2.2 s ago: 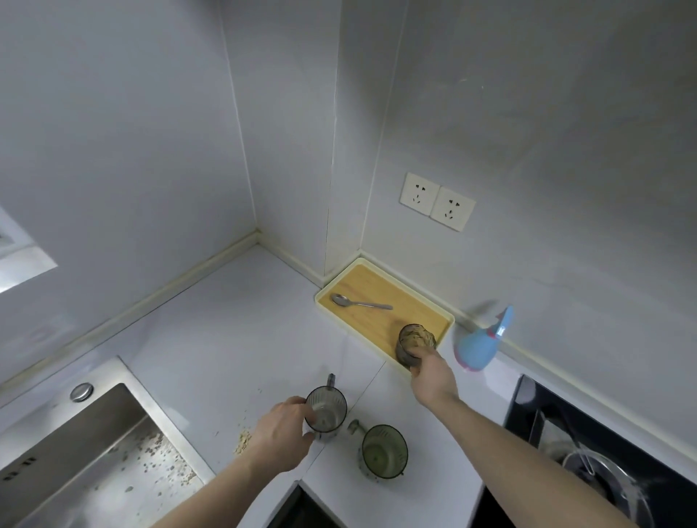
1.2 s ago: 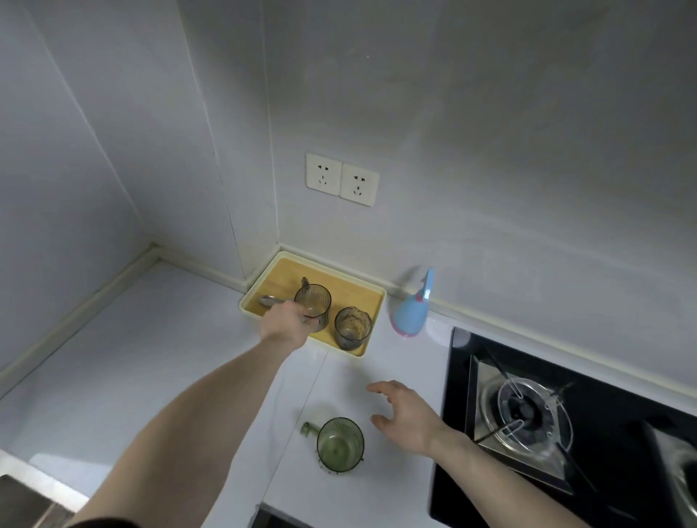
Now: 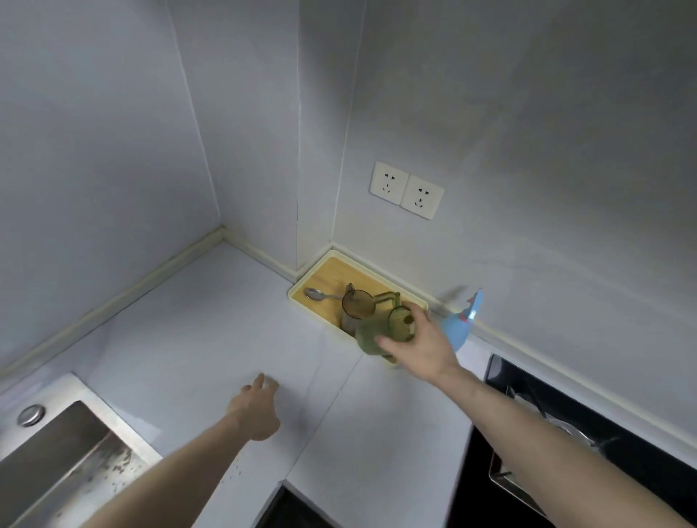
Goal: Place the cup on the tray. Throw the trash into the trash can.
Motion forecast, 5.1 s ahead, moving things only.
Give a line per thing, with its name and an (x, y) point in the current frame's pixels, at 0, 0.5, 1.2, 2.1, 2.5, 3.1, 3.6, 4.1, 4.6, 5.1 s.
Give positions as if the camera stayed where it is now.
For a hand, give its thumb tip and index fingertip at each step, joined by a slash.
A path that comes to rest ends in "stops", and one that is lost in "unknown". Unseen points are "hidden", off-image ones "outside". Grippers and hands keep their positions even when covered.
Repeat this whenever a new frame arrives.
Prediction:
green glass mug with handle: (386, 329) (406, 290) (396, 296) stops
left hand: (274, 416)/(274, 381) (278, 436)/(272, 392) (266, 430)/(271, 384) outside outside unknown
right hand: (378, 338)/(402, 303) (395, 300)/(415, 270) (390, 305)/(398, 292) outside outside outside outside outside unknown

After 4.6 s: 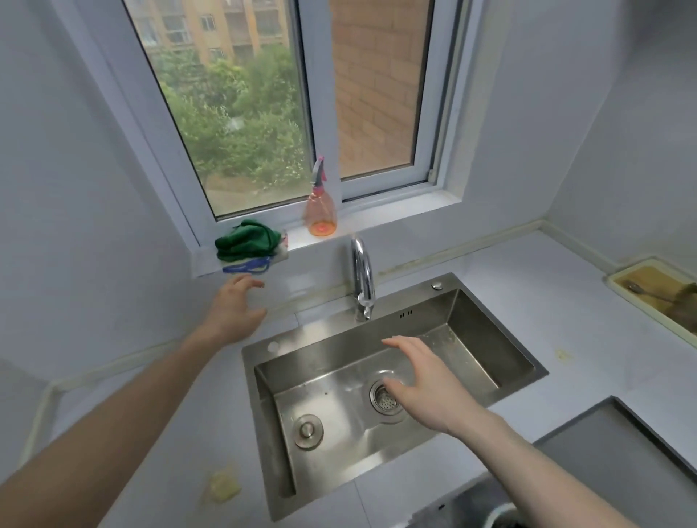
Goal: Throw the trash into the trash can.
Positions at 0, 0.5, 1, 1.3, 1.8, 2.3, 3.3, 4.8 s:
green cloth: (247, 241) (265, 240) (260, 225) (258, 215) (370, 307) (524, 449) (472, 434) (455, 435)
left hand: (262, 312)/(263, 288) (251, 253)/(257, 219) (237, 225)/(247, 206) (232, 215)/(246, 193) (348, 305)/(369, 275) (519, 448)/(538, 423) (464, 471)/(455, 423) outside
right hand: (387, 376)/(384, 340) (375, 344)/(375, 313) (396, 356)/(397, 325) (405, 366)/(406, 333) (519, 440)/(518, 401) outside (568, 485)/(547, 442) outside

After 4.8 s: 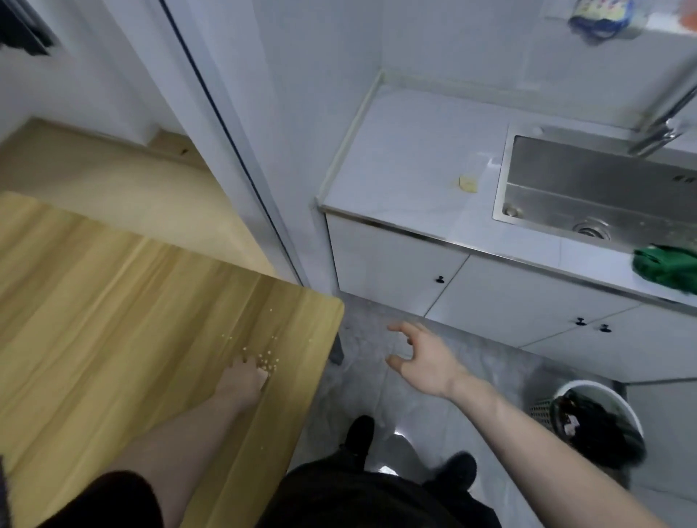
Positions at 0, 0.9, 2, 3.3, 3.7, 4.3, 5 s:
pale crumpled scrap: (262, 370) (433, 290) outside hidden hidden hidden hidden
left hand: (256, 381)/(250, 365) (433, 290)/(428, 289) outside outside outside outside outside
right hand: (390, 358)/(390, 327) (519, 374)/(525, 339) outside outside outside unknown

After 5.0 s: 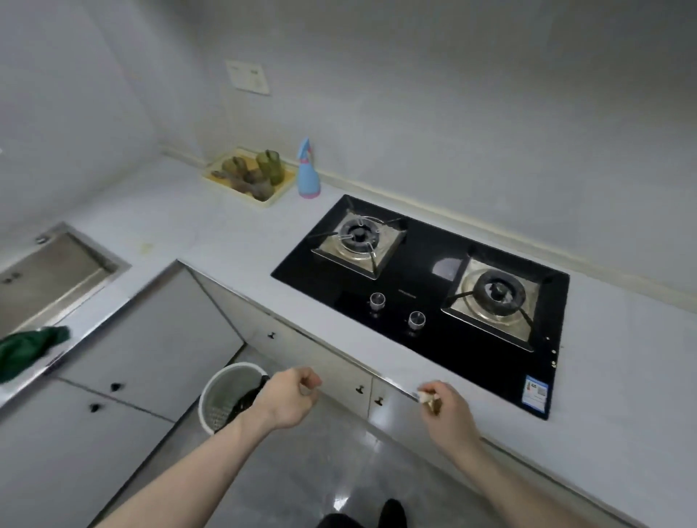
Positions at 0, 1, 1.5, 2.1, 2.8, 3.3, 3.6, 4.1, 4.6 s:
white trash basket with black liner: (234, 400) (234, 400) (234, 400) (234, 400) (235, 399) (230, 396) (232, 395) (232, 392) (231, 415)
small whitish scrap: (429, 401) (186, 374) (223, 377) (253, 397) hidden hidden hidden hidden hidden
left hand: (312, 396)/(317, 389) (106, 439)/(119, 430) (187, 413)/(190, 411) (233, 421)/(232, 426) (201, 412)/(204, 393) (190, 417)/(189, 401) (198, 405)/(189, 402) (200, 411)/(192, 403) (178, 429)/(180, 423)
right hand: (425, 406)/(418, 396) (202, 379)/(190, 380) (229, 383)/(225, 382) (259, 401)/(255, 401) (253, 401)/(250, 392) (253, 371)/(250, 367) (249, 370)/(248, 360) (232, 357)/(233, 353) (240, 376)/(243, 378)

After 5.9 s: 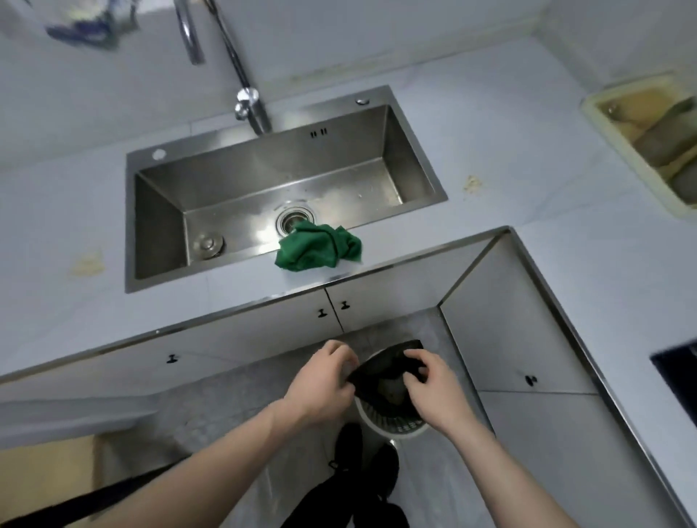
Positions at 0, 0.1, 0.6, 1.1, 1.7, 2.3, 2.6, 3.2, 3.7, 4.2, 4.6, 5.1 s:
green cloth: (316, 246) (316, 246) (302, 248) (306, 262) (285, 262) (299, 263) stops
flat yellow scrap: (87, 265) (87, 265) (87, 265) (87, 265) (83, 260) (94, 263) (90, 267) (210, 318) (390, 394) hidden hidden hidden
left hand: (345, 383)/(355, 363) (338, 374)/(346, 353) (235, 358)/(240, 337) (214, 331)/(226, 314) (102, 287)/(89, 269) (110, 280)/(102, 276) (122, 281)/(114, 280) (179, 384)/(198, 334) (387, 423)/(389, 402) (382, 415)/(381, 395) (371, 418)/(366, 421) (368, 407)/(358, 398)
right hand: (407, 374)/(401, 352) (409, 372)/(402, 349) (310, 275)/(322, 234) (302, 276)/(307, 250) (272, 274)/(282, 244) (326, 288)/(331, 254) (318, 283)/(319, 247) (338, 326)/(341, 293) (448, 419)/(445, 392) (423, 418)/(425, 400) (416, 432)/(411, 417) (412, 429)/(416, 438)

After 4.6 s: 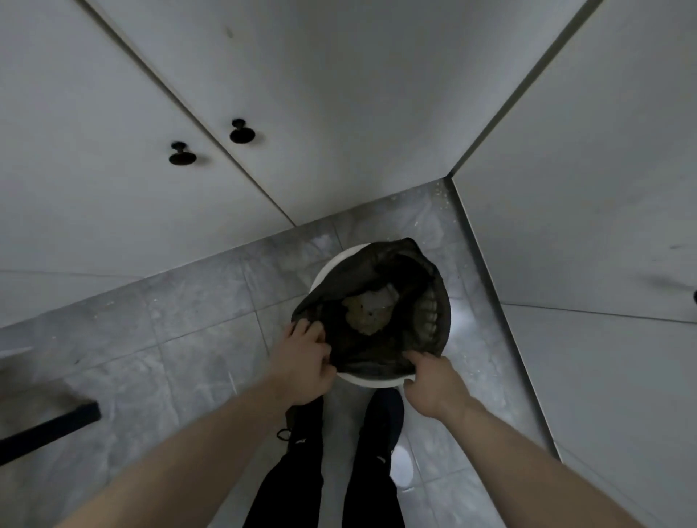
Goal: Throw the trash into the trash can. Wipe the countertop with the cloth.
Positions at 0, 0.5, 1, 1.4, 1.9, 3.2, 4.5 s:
white trash basket with black liner: (374, 312) (378, 314) (374, 317) (373, 311) (370, 335) hidden outside
left hand: (332, 364)/(325, 366) (328, 343)/(313, 327) (304, 360)/(305, 341) (291, 298)/(286, 288) (288, 283)/(291, 299) unknown
right hand: (410, 383)/(401, 355) (404, 376)/(409, 387) (392, 396)/(393, 396) (425, 345)/(433, 335) (439, 348)/(438, 344) unknown

